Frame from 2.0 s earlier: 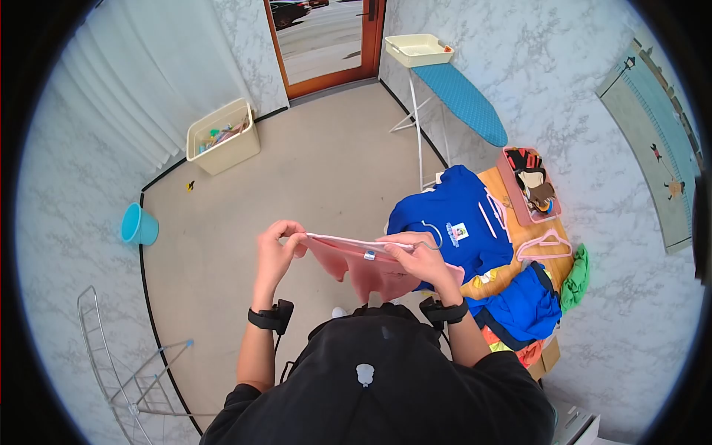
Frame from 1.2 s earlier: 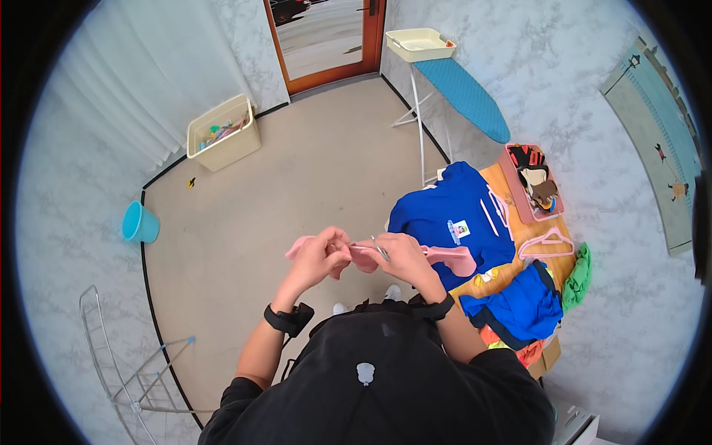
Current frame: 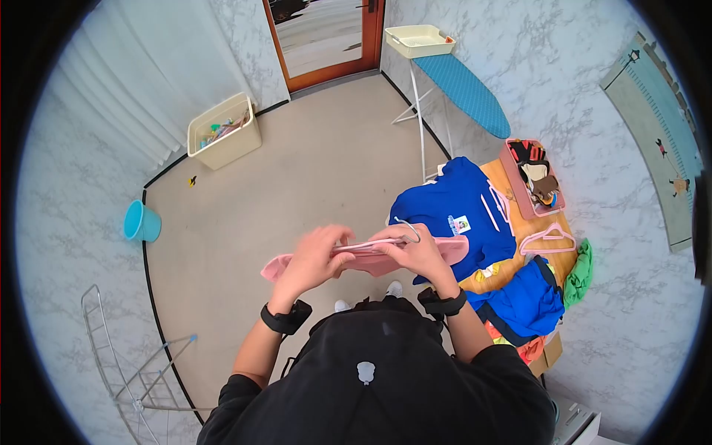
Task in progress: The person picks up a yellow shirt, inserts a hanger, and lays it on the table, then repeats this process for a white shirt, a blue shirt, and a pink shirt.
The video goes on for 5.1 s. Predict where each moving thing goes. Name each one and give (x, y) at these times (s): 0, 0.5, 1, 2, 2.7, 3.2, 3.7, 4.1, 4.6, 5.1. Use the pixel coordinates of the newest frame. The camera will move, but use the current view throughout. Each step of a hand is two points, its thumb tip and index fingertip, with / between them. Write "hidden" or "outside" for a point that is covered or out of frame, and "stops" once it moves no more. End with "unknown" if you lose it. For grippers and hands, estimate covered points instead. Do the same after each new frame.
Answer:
pink T-shirt: (370, 263) (356, 255) (353, 247) (367, 239) (407, 240) (447, 231) stops
pink clothes hanger: (369, 244) (345, 210) (327, 217) (404, 188) (467, 207) (529, 201) (504, 197) (504, 200) (489, 200) (496, 201)
left hand: (349, 246)/(348, 242) (300, 233)/(300, 230) (288, 235)/(287, 233) (272, 234)/(270, 222) (363, 229)/(358, 217) (384, 208)/(378, 204) (367, 208)/(366, 194) (422, 233)/(435, 204) (418, 233)/(437, 199) (417, 233)/(437, 198)
right hand: (377, 248)/(375, 242) (438, 220)/(439, 205) (461, 210)/(454, 204) (455, 228)/(456, 223) (498, 249)/(497, 245) (534, 236)/(533, 236) (517, 225)/(516, 226) (518, 197)/(519, 196) (502, 199)/(500, 203) (501, 207)/(514, 202)

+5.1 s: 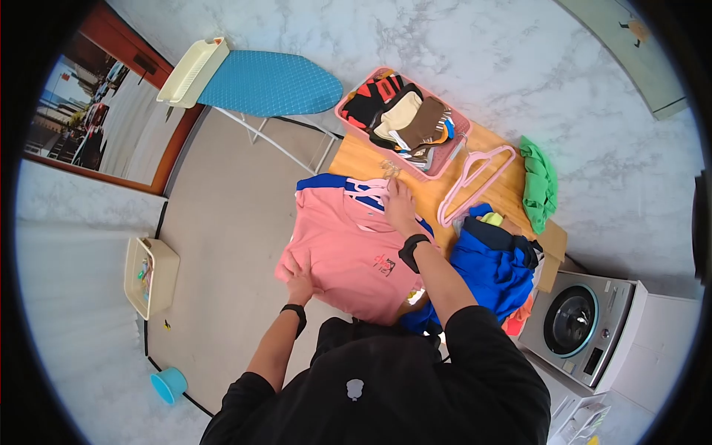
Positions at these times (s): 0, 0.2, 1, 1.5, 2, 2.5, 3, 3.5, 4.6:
pink T-shirt: (350, 254) (351, 252) (315, 301) stops
pink clothes hanger: (474, 176) (474, 176) (432, 182) (259, 274) (220, 364) (224, 372) (233, 362) (241, 353) (199, 344)
blue T-shirt: (492, 270) (492, 270) (492, 270) (492, 270) (477, 279) (367, 315) (373, 260) (379, 247) (244, 361)
left hand: (319, 295)/(308, 250) (320, 295)/(308, 250) (333, 297)/(321, 255) (311, 316)/(306, 284) (264, 387)/(250, 363) (264, 398)/(248, 381) (264, 393)/(265, 383) (270, 385)/(270, 376) (264, 374)/(254, 363)
right hand: (383, 198)/(396, 178) (430, 196)/(443, 184) (419, 255)/(426, 254) (375, 320)/(379, 308) (496, 316)/(501, 313) (335, 358)/(329, 365) (392, 310)/(416, 285) (419, 281)/(423, 276) (276, 426)/(271, 419)

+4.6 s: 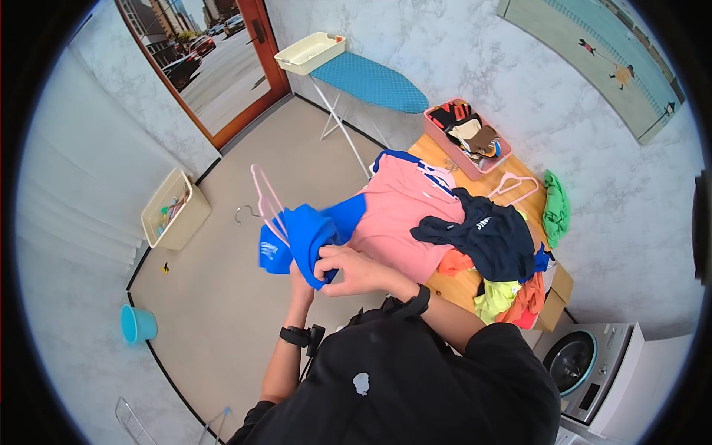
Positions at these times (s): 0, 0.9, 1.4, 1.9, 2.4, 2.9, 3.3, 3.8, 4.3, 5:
pink clothes hanger: (268, 208) (290, 220) (322, 247) (321, 256) (313, 241) (311, 244) (317, 238) (314, 229) (324, 284) (311, 285)
blue T-shirt: (308, 236) (318, 296) (316, 293) (281, 261) (286, 259) (305, 255) (296, 255) (302, 264) (272, 275) (284, 263)
left hand: (320, 258)/(314, 245) (296, 296)/(297, 282) (278, 280)/(283, 266) (242, 239)/(237, 225) (246, 266)/(230, 258) (303, 274)/(278, 255) (264, 260)/(257, 252) (257, 252)/(262, 247) (247, 248)/(236, 245) (244, 250)/(226, 243)
right hand: (326, 291)/(325, 281) (293, 245)/(281, 201) (313, 244)/(308, 243) (314, 291)/(304, 266) (306, 238)/(305, 243) (297, 233)/(299, 243) (303, 222)/(303, 229) (317, 246)/(317, 248) (328, 291)/(321, 284) (313, 291)/(315, 288)

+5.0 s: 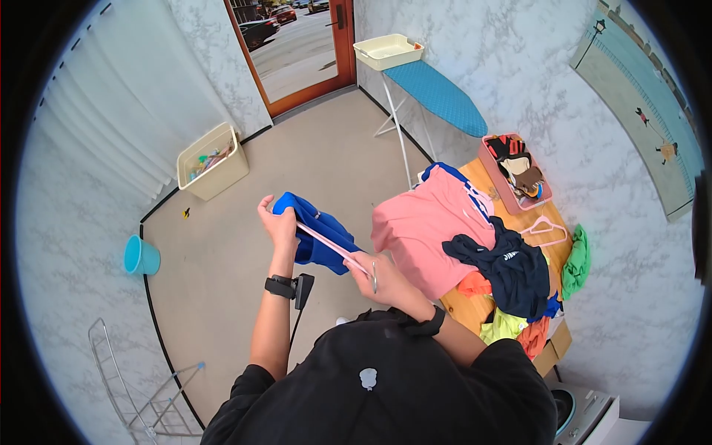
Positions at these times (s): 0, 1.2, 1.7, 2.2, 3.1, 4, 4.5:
pink clothes hanger: (350, 258) (390, 218) (373, 228) (385, 234) (357, 251) (336, 211) (333, 219)
blue T-shirt: (319, 236) (381, 185) (356, 203) (348, 252) (348, 264) (336, 252) (333, 255)
left hand: (289, 210)/(273, 198) (346, 263)/(346, 249) (353, 241)/(359, 226) (298, 221)/(297, 220) (315, 254)/(311, 241) (284, 256)/(280, 253) (280, 261)/(275, 258)
right hand: (352, 265)/(353, 262) (428, 174)/(414, 166) (368, 211)/(366, 223) (381, 233)/(379, 238) (362, 249)/(357, 257) (403, 226)/(412, 216) (395, 234)/(404, 223)

